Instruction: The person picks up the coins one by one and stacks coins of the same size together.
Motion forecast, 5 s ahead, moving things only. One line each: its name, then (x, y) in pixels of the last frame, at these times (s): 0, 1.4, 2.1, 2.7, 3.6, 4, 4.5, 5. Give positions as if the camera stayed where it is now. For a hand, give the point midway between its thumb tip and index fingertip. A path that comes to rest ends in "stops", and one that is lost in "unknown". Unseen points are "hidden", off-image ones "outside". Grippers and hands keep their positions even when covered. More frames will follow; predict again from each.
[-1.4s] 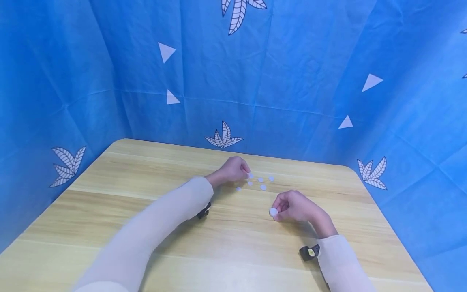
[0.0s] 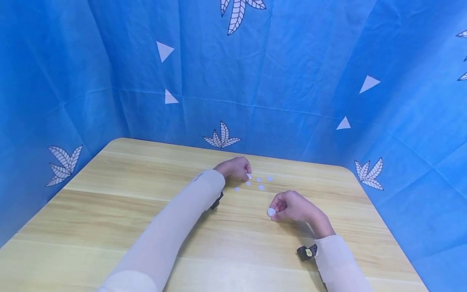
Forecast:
large silver coin: (249, 176) (251, 185) (257, 204) (267, 211) (271, 211) stops
left hand: (246, 177) (247, 184) (254, 204) (263, 211) (265, 211) (266, 214) stops

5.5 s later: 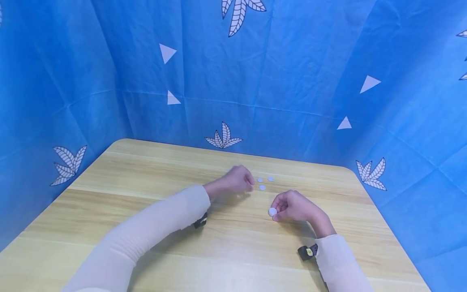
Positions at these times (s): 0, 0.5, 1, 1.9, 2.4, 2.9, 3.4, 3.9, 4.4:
medium silver coin: (233, 171) (233, 171) (234, 171) (225, 180) (225, 190) (231, 197) (238, 204) (247, 210) (249, 209)
left hand: (250, 189) (228, 169) (232, 170) (222, 181) (223, 191) (227, 199) (235, 205) (243, 211) (245, 211)

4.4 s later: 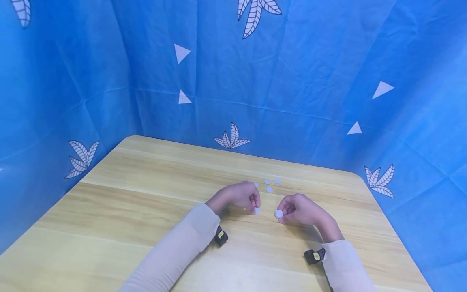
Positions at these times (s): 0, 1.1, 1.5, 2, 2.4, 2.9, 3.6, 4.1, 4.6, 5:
medium silver coin: (269, 190) (269, 190) (269, 190) (269, 189) (269, 189) (270, 189) (273, 200) (268, 204) (259, 209) (258, 209)
right hand: (278, 218) (279, 204) (268, 192) (268, 190) (268, 191) (268, 190) (273, 200) (268, 203) (261, 208) (259, 209)

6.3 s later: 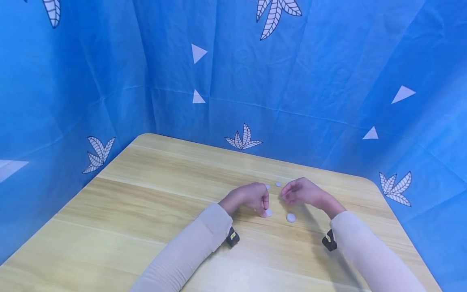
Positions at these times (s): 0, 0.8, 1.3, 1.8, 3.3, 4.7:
medium silver coin: (289, 183) (289, 183) (288, 184) (288, 184) (288, 186) (271, 212)
right hand: (282, 198) (288, 188) (287, 185) (287, 184) (289, 187) (272, 210)

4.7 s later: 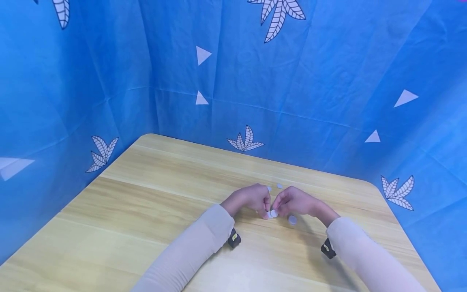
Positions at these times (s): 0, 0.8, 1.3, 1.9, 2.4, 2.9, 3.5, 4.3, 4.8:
left hand: (264, 216) (264, 216) (264, 216) (264, 216) (256, 203) (250, 191) (255, 192) (255, 194) (251, 200)

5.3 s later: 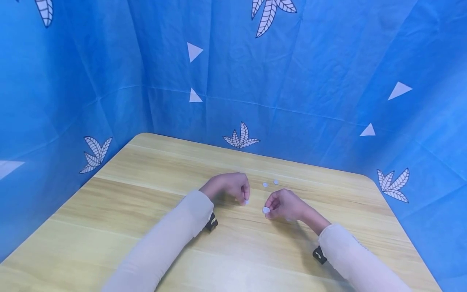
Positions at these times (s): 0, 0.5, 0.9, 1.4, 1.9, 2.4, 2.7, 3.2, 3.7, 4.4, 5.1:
small silver coin: (265, 185) (265, 185) (265, 185) (265, 185) (265, 185) (265, 185) (264, 185) (265, 185) (265, 185) (265, 190) (254, 199)
right hand: (264, 214) (264, 214) (264, 214) (266, 208) (264, 193) (265, 186) (264, 186) (263, 186) (263, 186) (264, 191) (254, 199)

